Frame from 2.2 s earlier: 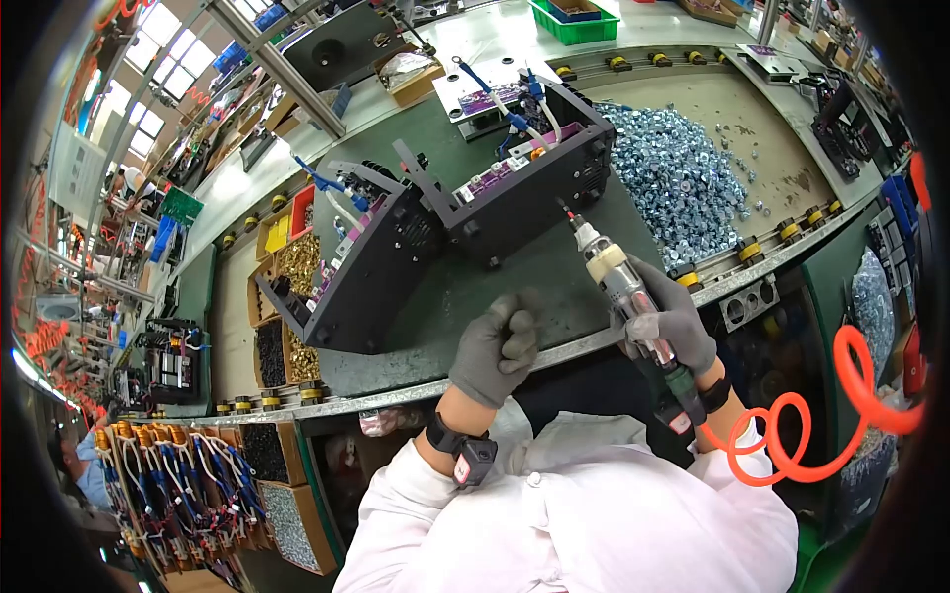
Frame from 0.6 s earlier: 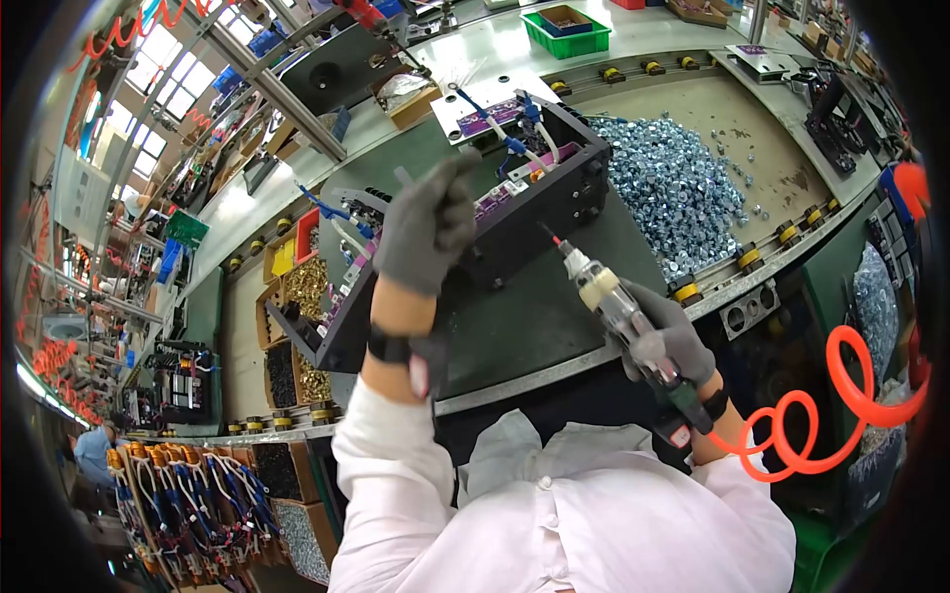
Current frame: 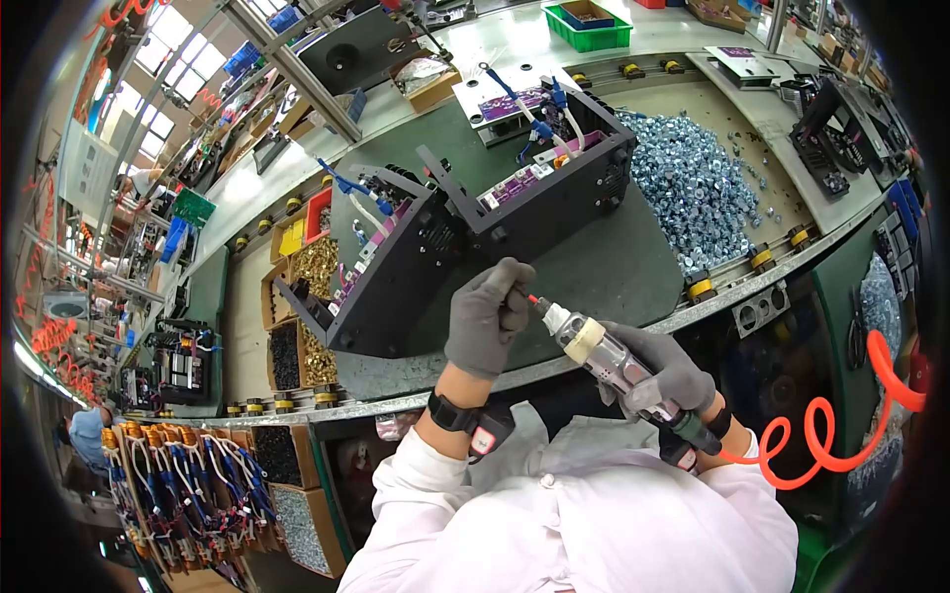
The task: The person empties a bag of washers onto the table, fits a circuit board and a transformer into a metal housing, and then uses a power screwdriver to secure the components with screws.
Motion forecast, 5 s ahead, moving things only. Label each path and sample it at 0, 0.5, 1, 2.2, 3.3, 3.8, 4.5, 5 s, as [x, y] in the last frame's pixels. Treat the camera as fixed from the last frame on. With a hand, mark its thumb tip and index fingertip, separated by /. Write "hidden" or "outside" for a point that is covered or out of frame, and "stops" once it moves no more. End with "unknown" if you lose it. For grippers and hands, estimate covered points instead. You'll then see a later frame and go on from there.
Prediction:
pneumatic power screwdriver: [620, 365] [637, 314] [635, 317] [632, 313] [606, 369] [578, 340] [582, 365] [583, 366]
left hand: [504, 259]/[528, 276] [501, 293]/[519, 286] [492, 295]/[509, 299] [515, 291]/[528, 289] [491, 279]/[512, 286] [443, 231]/[448, 226] [456, 289]/[472, 280] [456, 287]/[477, 282]
right hand: [638, 405]/[589, 335] [639, 331]/[626, 280] [634, 333]/[622, 282] [627, 332]/[628, 264] [621, 399]/[583, 342] [582, 364]/[570, 306] [593, 390]/[559, 334] [599, 396]/[558, 338]

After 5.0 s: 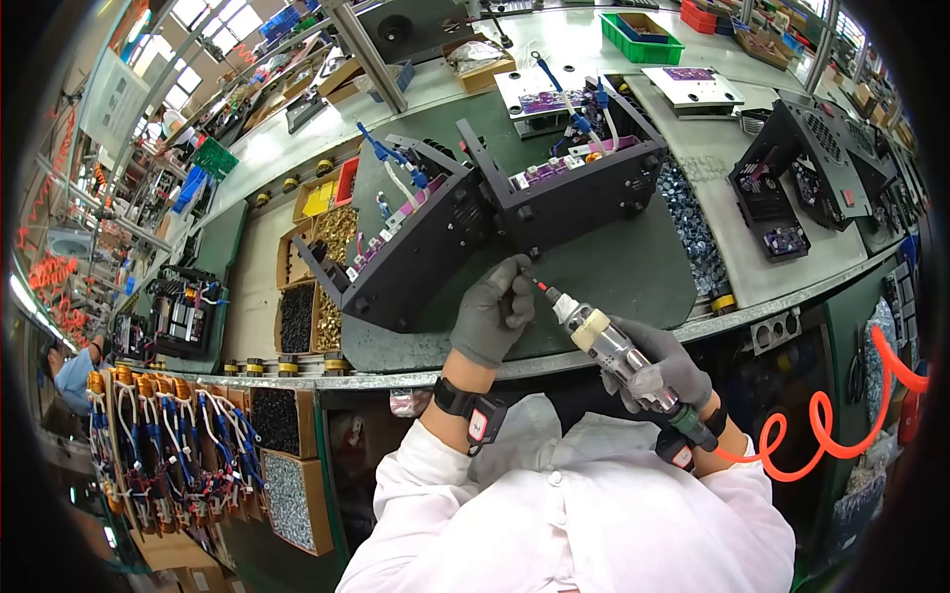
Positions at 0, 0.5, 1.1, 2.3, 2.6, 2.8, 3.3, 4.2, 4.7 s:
pneumatic power screwdriver: [620, 356] [619, 354] [598, 325] [628, 285] [660, 274] [691, 297] [733, 242] [757, 226] [755, 293]
black metal housing with purple circuit board: [572, 173] [572, 173] [572, 173] [514, 187] [565, 147] stops
black metal housing with purple circuit board: [398, 239] [398, 239] [398, 239] [370, 288] [463, 260] [514, 244] stops
left hand: [501, 263]/[521, 262] [525, 244]/[535, 263] [513, 192]/[509, 184] [308, 360]/[319, 361] [548, 423]/[545, 351] [460, 367]/[444, 339] [372, 319]/[370, 309] [308, 335]/[324, 321] [527, 277]/[557, 290]
right hand: [637, 386]/[596, 328] [626, 386]/[604, 309] [600, 349]/[589, 282] [607, 230]/[589, 209] [645, 317]/[626, 297] [668, 319]/[670, 307] [738, 260]/[737, 236] [721, 232]/[735, 209] [760, 307]/[822, 195]

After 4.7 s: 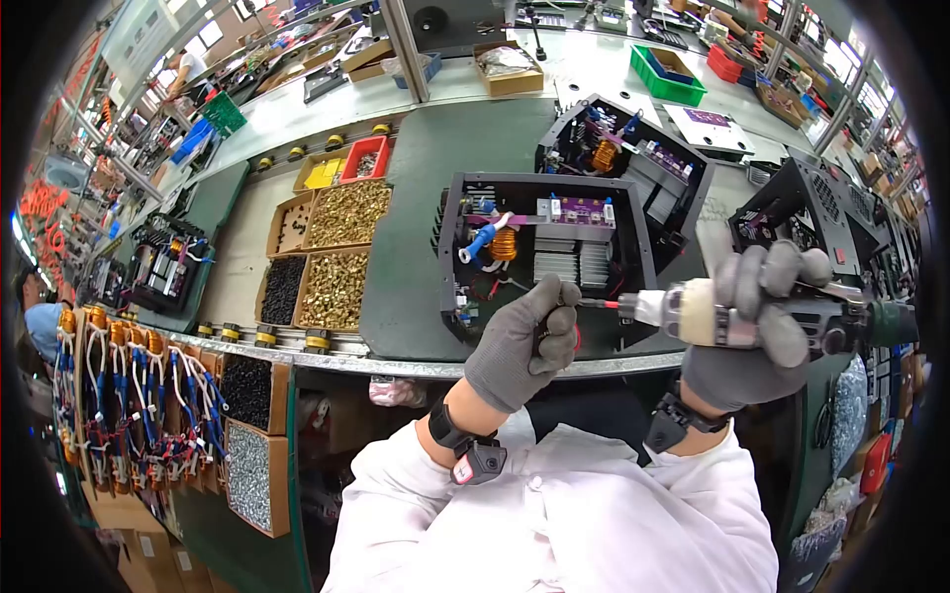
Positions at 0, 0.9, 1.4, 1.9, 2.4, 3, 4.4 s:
pneumatic power screwdriver: [764, 316] [656, 90] [573, 81] [564, 85] [554, 81] [627, 74] [723, 63]
left hand: [547, 279]/[574, 296] [520, 307]/[513, 334] [477, 292]/[462, 321] [417, 291]/[422, 314] [433, 275]/[442, 302] [463, 330]/[494, 309] [599, 148]/[599, 97]
right hand: [766, 328]/[827, 244] [602, 114]/[597, 82] [531, 112]/[525, 84] [531, 108]/[529, 89] [518, 118]/[515, 95] [582, 94]/[571, 81] [698, 60]/[702, 52]

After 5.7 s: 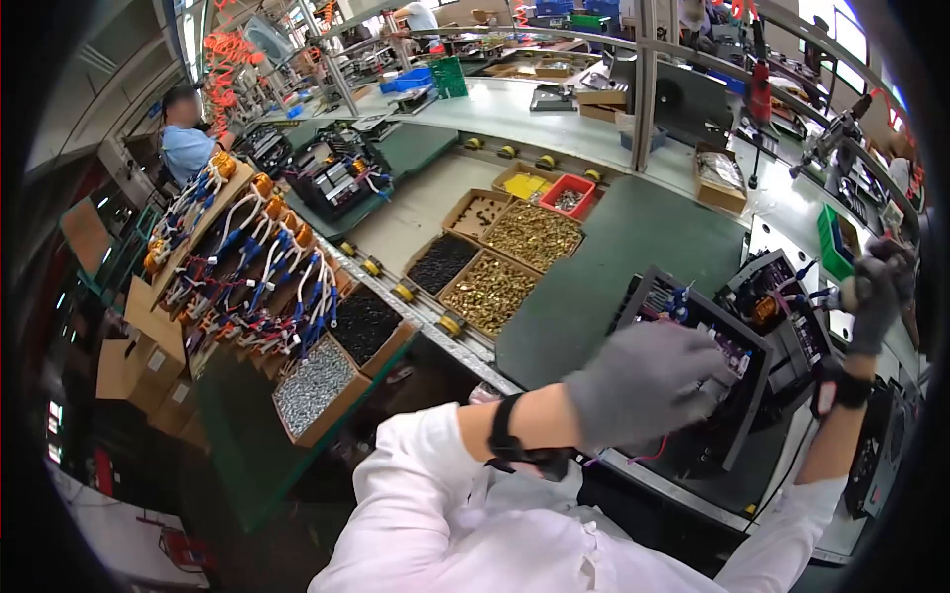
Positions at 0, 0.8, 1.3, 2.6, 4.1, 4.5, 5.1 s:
pneumatic power screwdriver: [879, 282] [794, 463] [800, 469] [791, 515] [862, 441] [868, 375] [849, 341]
left hand: [699, 391]/[718, 356] [541, 248]/[543, 234] [498, 202]/[513, 205] [667, 370]/[683, 394] [709, 337]/[682, 324] [709, 336]/[677, 323] [701, 335]/[682, 317]
right hand: [869, 270]/[871, 255] [765, 453]/[790, 435] [777, 457]/[800, 439] [781, 521]/[864, 490] [860, 432]/[903, 399] [842, 344]/[859, 325] [813, 329]/[819, 305]

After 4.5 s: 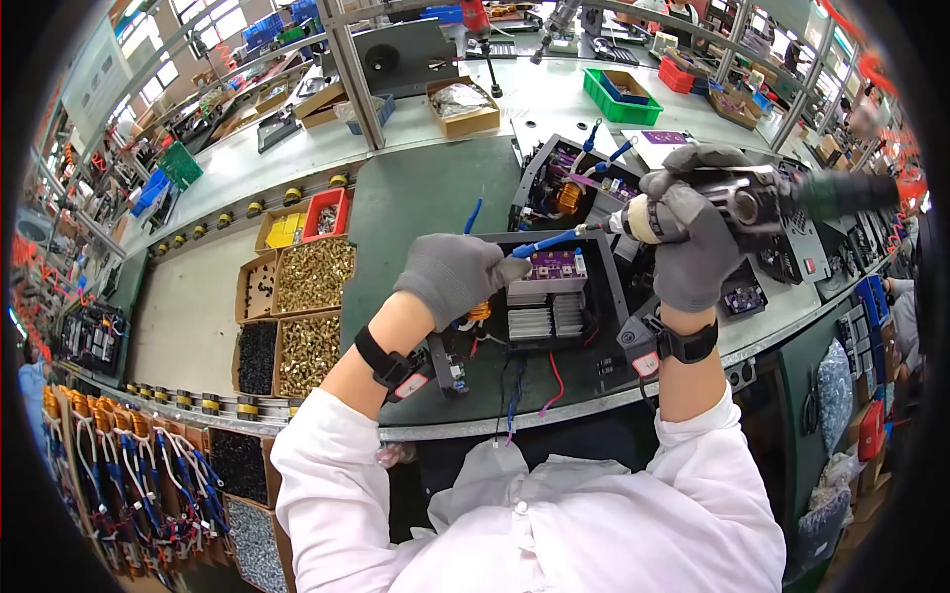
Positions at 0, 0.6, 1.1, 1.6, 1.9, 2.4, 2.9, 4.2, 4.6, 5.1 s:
pneumatic power screwdriver: [735, 205] [688, 185] [648, 155] [628, 147] [632, 146] [720, 175] [752, 358] [776, 295] [736, 228] [680, 181]
left hand: [521, 270]/[480, 278] [513, 273]/[482, 270] [523, 250]/[492, 253] [523, 246]/[490, 243] [482, 255]/[460, 240] [367, 245]/[388, 229] [506, 328]/[541, 325] [444, 217]/[443, 210] [512, 264]/[498, 259] [506, 263]/[489, 262]
right hand: [681, 193]/[690, 163] [633, 199]/[626, 171] [604, 176]/[597, 156] [590, 172]/[588, 154] [598, 174]/[590, 156] [680, 181]/[678, 139] [741, 371]/[804, 285] [779, 306]/[829, 245] [709, 220]/[733, 167] [608, 196]/[617, 165]

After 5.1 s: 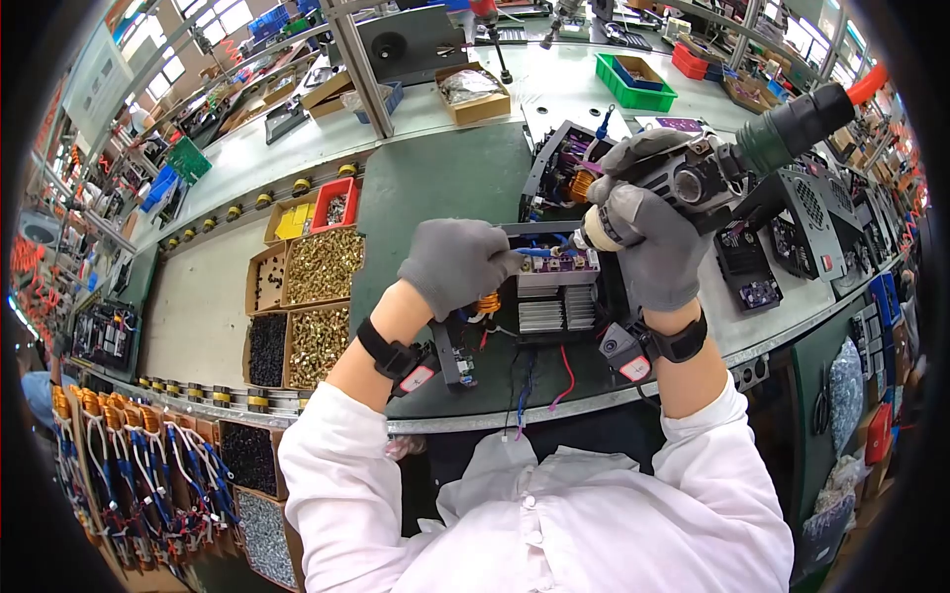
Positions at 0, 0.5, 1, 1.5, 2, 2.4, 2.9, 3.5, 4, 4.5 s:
pneumatic power screwdriver: [698, 178] [631, 153] [599, 127] [623, 121] [778, 373] [806, 366] [854, 264] [780, 166] [755, 130] [740, 113]
left hand: [511, 259]/[493, 258] [507, 250]/[498, 249] [506, 247]/[502, 247] [386, 211]/[400, 203] [506, 320]/[553, 328] [590, 298]/[625, 316] [627, 166]/[611, 156] [629, 173]/[627, 162] [628, 161]/[623, 149] [640, 153]/[624, 146]
right hand: [617, 193]/[627, 158] [578, 181]/[573, 157] [555, 150]/[559, 129] [583, 134]/[574, 121] [766, 383]/[834, 289] [785, 375]/[852, 317] [860, 261]/[881, 231] [785, 149]/[789, 131] [712, 124]/[718, 118] [704, 116]/[711, 98]

